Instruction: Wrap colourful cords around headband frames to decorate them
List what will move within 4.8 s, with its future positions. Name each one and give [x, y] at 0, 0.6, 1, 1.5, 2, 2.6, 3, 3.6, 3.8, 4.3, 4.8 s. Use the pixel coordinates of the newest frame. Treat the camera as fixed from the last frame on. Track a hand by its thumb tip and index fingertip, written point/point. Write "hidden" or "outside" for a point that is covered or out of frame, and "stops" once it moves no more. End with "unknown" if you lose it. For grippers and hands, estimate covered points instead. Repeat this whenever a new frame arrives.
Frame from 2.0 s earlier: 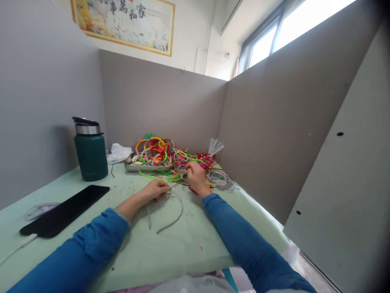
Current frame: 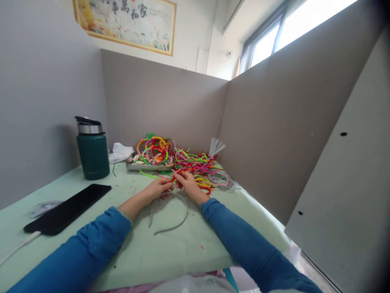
red fuzzy cord: [177, 174] [177, 177] [176, 177] [171, 170] [168, 169] [164, 166] stops
red-handled scissors: [207, 190] [207, 190] [207, 190] [207, 190] [195, 187] [198, 180] [202, 172] [194, 184] [188, 189] stops
left hand: [176, 184]/[174, 189] [174, 182]/[173, 183] [175, 182]/[173, 183] [171, 177]/[168, 181] [169, 177]/[167, 180] [166, 175]/[164, 177] stops
right hand: [176, 174]/[174, 177] [181, 170]/[181, 177] [181, 171]/[181, 178] [193, 163]/[190, 171] [193, 187]/[190, 181] [194, 178]/[192, 184] [201, 165]/[189, 171] [185, 179]/[187, 182] [181, 189]/[183, 183] [180, 190]/[183, 179] [182, 188]/[183, 179]

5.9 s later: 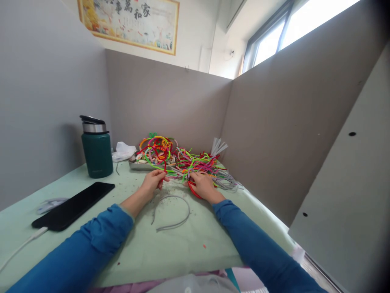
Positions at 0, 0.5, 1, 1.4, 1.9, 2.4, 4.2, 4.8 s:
red fuzzy cord: [165, 167] [174, 174] [178, 177] [179, 177] [177, 179] [176, 178] [161, 159] [164, 171]
red-handled scissors: [191, 186] [204, 192] [204, 192] [204, 192] [204, 192] [204, 192] hidden [186, 188]
left hand: [168, 173]/[166, 175] [175, 178]/[174, 181] [178, 182]/[176, 184] [178, 180]/[175, 185] [179, 182]/[176, 185] [177, 183]/[174, 185] [161, 163]/[159, 167] [167, 175]/[164, 175]
right hand: [187, 183]/[190, 178] [183, 172]/[182, 176] [178, 177]/[181, 183] stops

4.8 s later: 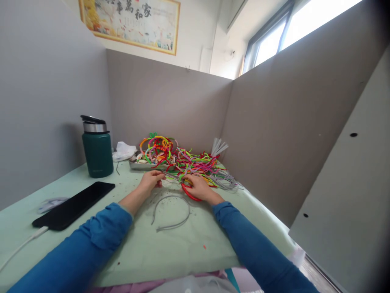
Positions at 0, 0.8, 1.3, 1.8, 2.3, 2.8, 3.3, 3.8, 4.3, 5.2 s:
red fuzzy cord: [165, 171] [164, 171] [164, 171] [166, 174] [167, 173] [174, 180] stops
red-handled scissors: [186, 188] [187, 186] [187, 186] [188, 190] [194, 189] [205, 193] stops
left hand: [167, 175]/[164, 175] [165, 172]/[164, 171] [165, 171]/[163, 172] [164, 171]/[162, 171] [164, 170]/[162, 172] [177, 178]/[174, 181] [177, 179]/[174, 181] [177, 179]/[173, 180] [177, 181]/[173, 183] [175, 180]/[173, 179]
right hand: [182, 189]/[182, 180] [183, 188]/[185, 176] [182, 189]/[183, 181] [181, 189]/[183, 186] [194, 182]/[191, 177] [176, 178]/[175, 180] [177, 179]/[178, 180] [177, 182]/[177, 184] stops

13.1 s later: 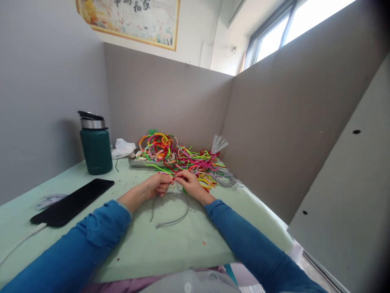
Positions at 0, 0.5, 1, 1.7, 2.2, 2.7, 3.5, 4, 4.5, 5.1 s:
red fuzzy cord: [174, 177] [174, 175] [176, 176] [175, 175] [174, 174] [168, 166] [160, 167] [162, 168] stops
red-handled scissors: [206, 190] [206, 190] [206, 190] [206, 190] [195, 189] [200, 178] [197, 180] [187, 182] [188, 182] [186, 185]
left hand: [174, 180]/[173, 183] [176, 178]/[175, 182] [177, 183]/[175, 184] [177, 179]/[174, 182] [169, 170]/[168, 173] [164, 167]/[162, 168] [158, 164]/[157, 166] [163, 167]/[161, 169] stops
right hand: [177, 179]/[175, 179] [177, 178]/[178, 182] [177, 178]/[178, 182] [180, 173]/[179, 173] [197, 187]/[195, 183] [195, 179]/[192, 175] [192, 179]/[191, 174] [184, 182]/[183, 172] [186, 182]/[184, 173] [183, 183]/[183, 180]

